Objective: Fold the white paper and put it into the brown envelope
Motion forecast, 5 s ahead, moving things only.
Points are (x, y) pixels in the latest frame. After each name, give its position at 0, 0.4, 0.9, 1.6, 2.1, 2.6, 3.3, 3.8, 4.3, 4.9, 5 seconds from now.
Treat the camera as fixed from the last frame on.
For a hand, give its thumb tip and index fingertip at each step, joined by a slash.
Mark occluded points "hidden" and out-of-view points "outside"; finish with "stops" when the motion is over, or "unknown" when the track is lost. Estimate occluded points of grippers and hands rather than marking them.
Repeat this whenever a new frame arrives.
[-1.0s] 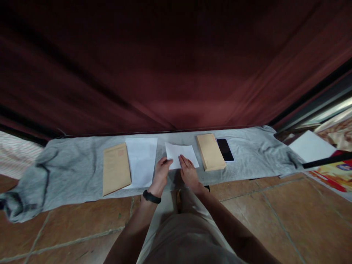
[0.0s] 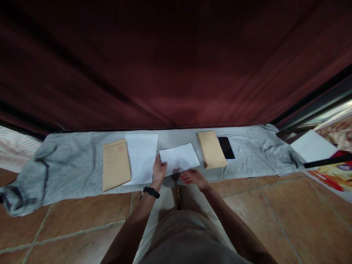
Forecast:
left hand: (166, 163)/(161, 154) (177, 163)/(176, 153) (170, 166)/(165, 157) (167, 161)/(160, 152) (175, 164)/(174, 153) (181, 165)/(179, 156) (177, 163)/(174, 154) (176, 160)/(173, 151) (171, 154)/(170, 147) stops
right hand: (185, 168)/(181, 174) (182, 163)/(178, 154) (186, 160)/(186, 152) (187, 160)/(187, 152) (183, 162)/(182, 154) (184, 163)/(182, 155) (186, 163)/(185, 154) (185, 163)/(185, 155) (190, 166)/(189, 157) (185, 174)/(184, 165) (186, 174)/(185, 165)

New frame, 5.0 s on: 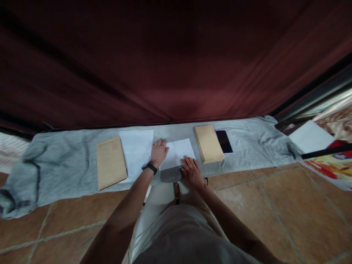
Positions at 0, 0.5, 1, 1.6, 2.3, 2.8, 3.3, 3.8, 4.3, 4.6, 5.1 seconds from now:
left hand: (167, 148)/(165, 143) (169, 150)/(165, 144) (161, 150)/(161, 149) (164, 158)/(162, 159) (162, 183)/(169, 169) (164, 168)/(165, 170) (163, 159)/(163, 163) (163, 157)/(161, 158) (162, 154)/(160, 153) (162, 152)/(159, 151) (162, 151)/(158, 151)
right hand: (183, 170)/(182, 161) (187, 170)/(186, 160) (189, 166)/(189, 156) (189, 167)/(185, 158) (190, 170)/(183, 166) (188, 163)/(186, 164) (187, 156)/(187, 157) (185, 153)/(187, 155) (184, 150)/(185, 152) (184, 148)/(186, 151) (183, 147)/(186, 149)

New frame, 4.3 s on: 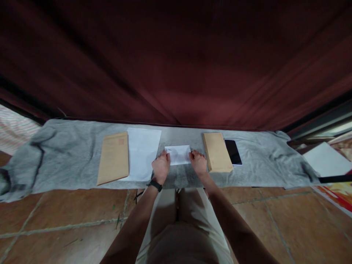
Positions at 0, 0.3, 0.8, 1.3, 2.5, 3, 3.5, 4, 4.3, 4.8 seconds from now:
left hand: (168, 155)/(165, 155) (168, 154)/(165, 153) (168, 152)/(164, 152) (168, 152)/(164, 152) (167, 150)/(164, 153) (166, 151)/(164, 152) (187, 165)/(182, 154) (186, 172)/(182, 158) (184, 171)/(181, 159) (182, 171)/(180, 159)
right hand: (191, 154)/(192, 157) (191, 153)/(192, 156) (190, 151)/(192, 154) (190, 150)/(192, 152) (183, 158)/(185, 149) (182, 159)/(185, 149) (184, 159)/(185, 149) (185, 157)/(185, 149) (179, 161)/(177, 153) (181, 162)/(180, 152)

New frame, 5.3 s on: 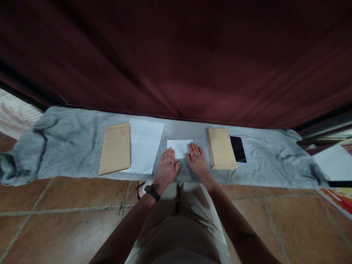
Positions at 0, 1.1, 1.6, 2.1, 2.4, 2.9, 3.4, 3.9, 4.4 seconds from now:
left hand: (178, 163)/(174, 151) (174, 155)/(174, 145) (169, 155)/(169, 145) (182, 174)/(186, 163) (185, 179)/(186, 166) (187, 184)/(185, 174) (188, 182)/(187, 169) (187, 181)/(186, 171) (186, 178)/(184, 164)
right hand: (187, 155)/(189, 145) (190, 143)/(188, 140) (193, 157)/(194, 159) (191, 162)/(190, 162) (194, 163)/(193, 162) (177, 169)/(172, 164) (177, 155)/(173, 149) (179, 161)/(177, 153) (189, 174)/(187, 163)

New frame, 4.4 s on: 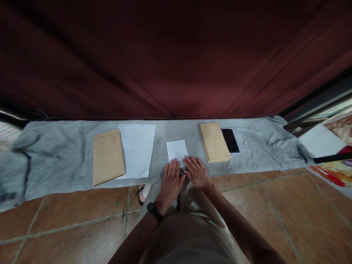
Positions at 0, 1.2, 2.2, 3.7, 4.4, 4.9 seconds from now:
left hand: (183, 176)/(180, 163) (186, 159)/(186, 148) (184, 175)/(181, 162) (173, 162)/(171, 159) (174, 169)/(178, 167) (173, 172)/(178, 171)
right hand: (186, 172)/(183, 161) (188, 174)/(186, 163) (189, 173)/(186, 163) (186, 157)/(183, 148) (189, 158)/(184, 161) (193, 163)/(193, 165)

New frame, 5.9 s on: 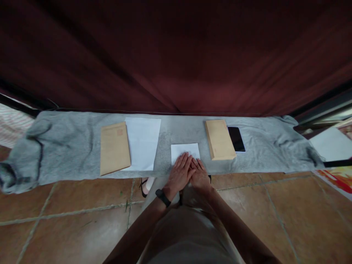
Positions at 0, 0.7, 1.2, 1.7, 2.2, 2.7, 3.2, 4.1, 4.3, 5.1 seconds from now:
left hand: (192, 170)/(191, 157) (190, 175)/(185, 158) (186, 175)/(188, 161) (185, 175)/(184, 165) (185, 175)/(184, 166) (186, 174)/(185, 164) (186, 173)/(184, 159) (196, 158)/(197, 149) (194, 156)/(196, 146) (182, 158)/(181, 149)
right hand: (188, 174)/(183, 163) (190, 173)/(189, 162) (193, 170)/(190, 160) (178, 163)/(173, 159) (174, 157)/(170, 152) (181, 158)/(178, 151) (194, 159)/(193, 149) (199, 161)/(197, 151) (198, 161)/(196, 152) (196, 159)/(195, 150)

